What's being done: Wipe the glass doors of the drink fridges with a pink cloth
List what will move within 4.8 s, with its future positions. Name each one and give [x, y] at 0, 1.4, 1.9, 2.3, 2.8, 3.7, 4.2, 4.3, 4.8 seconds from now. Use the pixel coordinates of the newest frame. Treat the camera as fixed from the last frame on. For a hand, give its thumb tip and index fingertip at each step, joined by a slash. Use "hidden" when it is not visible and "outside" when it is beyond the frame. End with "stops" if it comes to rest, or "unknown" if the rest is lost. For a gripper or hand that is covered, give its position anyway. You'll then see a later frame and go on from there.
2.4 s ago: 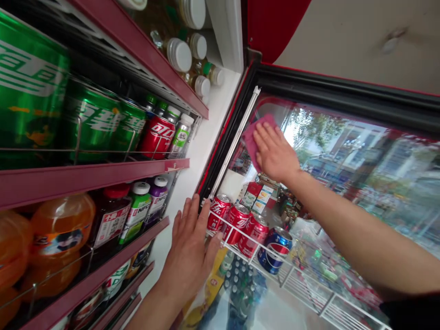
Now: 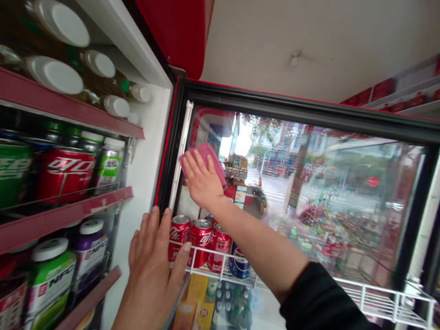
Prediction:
pink cloth: [202, 165] [277, 186] [362, 186] [390, 207] [271, 199] [377, 236] [299, 215] [284, 210] [226, 197]
left hand: [185, 245]/[172, 212] [293, 240]/[277, 208] [331, 248]/[321, 217] [318, 251]/[309, 219] [302, 255]/[288, 222] [324, 264]/[315, 231] [297, 269]/[288, 232] [289, 269]/[280, 233] [231, 260]/[220, 227]
right hand: [190, 179]/[184, 160] [272, 203]/[264, 184] [340, 196]/[348, 175] [360, 208]/[378, 192] [276, 217]/[259, 203] [367, 255]/[351, 246] [294, 236]/[279, 226] [281, 231]/[265, 222] [224, 217]/[206, 212]

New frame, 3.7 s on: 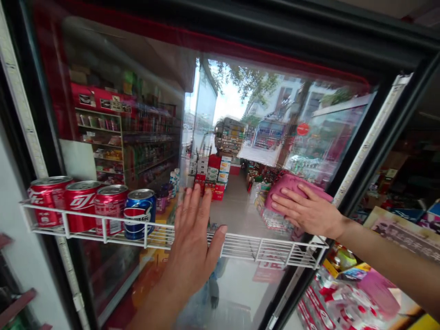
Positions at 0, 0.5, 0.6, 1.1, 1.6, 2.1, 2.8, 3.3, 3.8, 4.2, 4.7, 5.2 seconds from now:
pink cloth: [297, 195] [212, 176] [194, 171] [119, 156] [90, 157] [161, 169] [187, 194] [197, 198] [252, 207] [283, 209] [318, 155] [325, 168]
left hand: [218, 226]/[209, 192] [179, 232]/[165, 194] [168, 234]/[152, 195] [81, 229]/[43, 190] [53, 235]/[1, 195] [119, 240]/[87, 199] [135, 247]/[109, 207] [172, 245]/[154, 206] [237, 250]/[224, 211] [264, 254]/[255, 216] [266, 243]/[263, 206] [239, 239]/[235, 199]
right hand: [285, 214]/[269, 206] [204, 198]/[185, 189] [188, 194]/[165, 184] [116, 180]/[86, 174] [87, 181]/[65, 180] [159, 190]/[135, 185] [188, 221]/[170, 222] [197, 228]/[182, 226] [260, 226]/[240, 230] [288, 225]/[267, 227] [292, 174]/[297, 149] [298, 170]/[324, 154]

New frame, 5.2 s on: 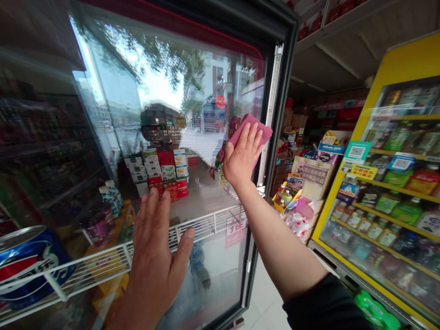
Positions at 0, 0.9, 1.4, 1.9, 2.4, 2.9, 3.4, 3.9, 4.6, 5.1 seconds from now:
pink cloth: [249, 137] [247, 182] [247, 173] [248, 162] [248, 151] [240, 168] [145, 152] [251, 142] [148, 144] [141, 153]
right hand: [230, 143]/[246, 124] [237, 166]/[254, 179] unknown

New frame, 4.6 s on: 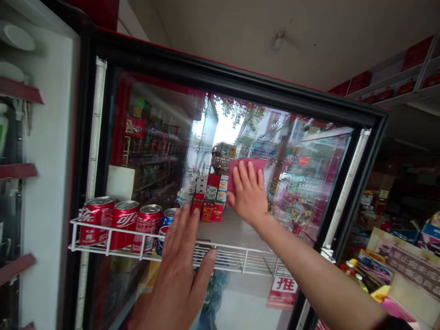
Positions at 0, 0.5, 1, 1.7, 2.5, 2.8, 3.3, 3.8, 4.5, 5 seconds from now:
pink cloth: [246, 177] [241, 182] [312, 188] [166, 168] [241, 164] [194, 151] [124, 151] [164, 168] [241, 185] [276, 196]
blue Pepsi can: [167, 229] [167, 229] [167, 229] [167, 229] [167, 229] [167, 229] [167, 229] [167, 229] [189, 238] [201, 243]
left hand: [208, 250]/[199, 213] [222, 245]/[213, 209] [216, 207]/[209, 174] [162, 197]/[150, 167] [134, 192]/[124, 160] [124, 192]/[114, 161] [110, 195]/[94, 160] [149, 202]/[133, 166] [231, 232]/[219, 226] [225, 242]/[212, 235]
right hand: [227, 192]/[232, 168] [230, 203]/[229, 178] [286, 195]/[303, 173] [153, 190]/[141, 170] [221, 173]/[236, 150] [175, 165]/[180, 136] [109, 165]/[97, 146] [155, 192]/[139, 172] [233, 206]/[225, 184] [263, 215]/[262, 195]

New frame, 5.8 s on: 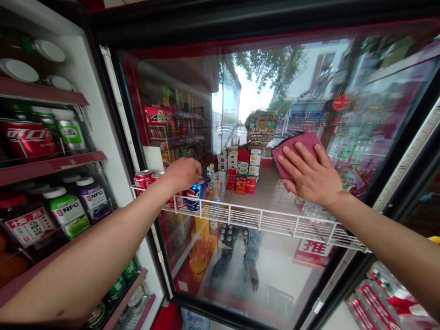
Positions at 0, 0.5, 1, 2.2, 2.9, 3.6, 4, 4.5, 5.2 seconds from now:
pink cloth: [299, 156] [224, 151] [161, 148] [290, 115] [369, 143] [208, 138] [163, 143] [171, 149] [257, 157]
left hand: [195, 178]/[198, 179] [173, 171]/[166, 150] [136, 169]/[119, 147] [245, 160]/[236, 131] [267, 173]/[259, 143] [193, 177]/[174, 147] [157, 179]/[137, 154] [167, 172]/[148, 149] [246, 179]/[234, 149]
right hand: [280, 179]/[275, 160] [216, 170]/[202, 151] [158, 170]/[142, 159] [267, 141]/[272, 104] [326, 156]/[357, 125] [202, 160]/[189, 140] [157, 162]/[149, 158] [168, 169]/[158, 165] [255, 179]/[240, 166]

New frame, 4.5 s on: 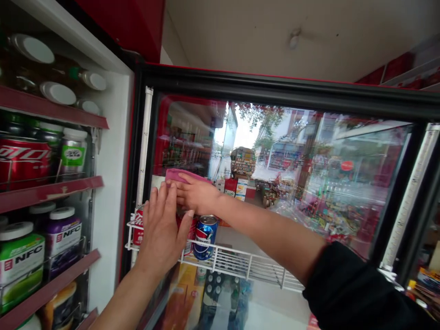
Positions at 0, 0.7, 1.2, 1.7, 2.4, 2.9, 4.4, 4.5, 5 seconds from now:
pink cloth: [187, 182] [277, 199] [340, 212] [252, 194] [341, 205] [328, 188] [281, 159] [269, 156] [208, 149]
left hand: [189, 212]/[174, 184] [276, 225]/[266, 194] [281, 235]/[274, 204] [269, 231]/[257, 199] unknown
right hand: [182, 205]/[169, 198] [275, 222]/[261, 208] [324, 228]/[317, 210] [251, 217]/[238, 204] [324, 217]/[325, 196] [303, 196]/[316, 174] [260, 168]/[277, 146] [249, 167]/[265, 144] [191, 164]/[195, 139]

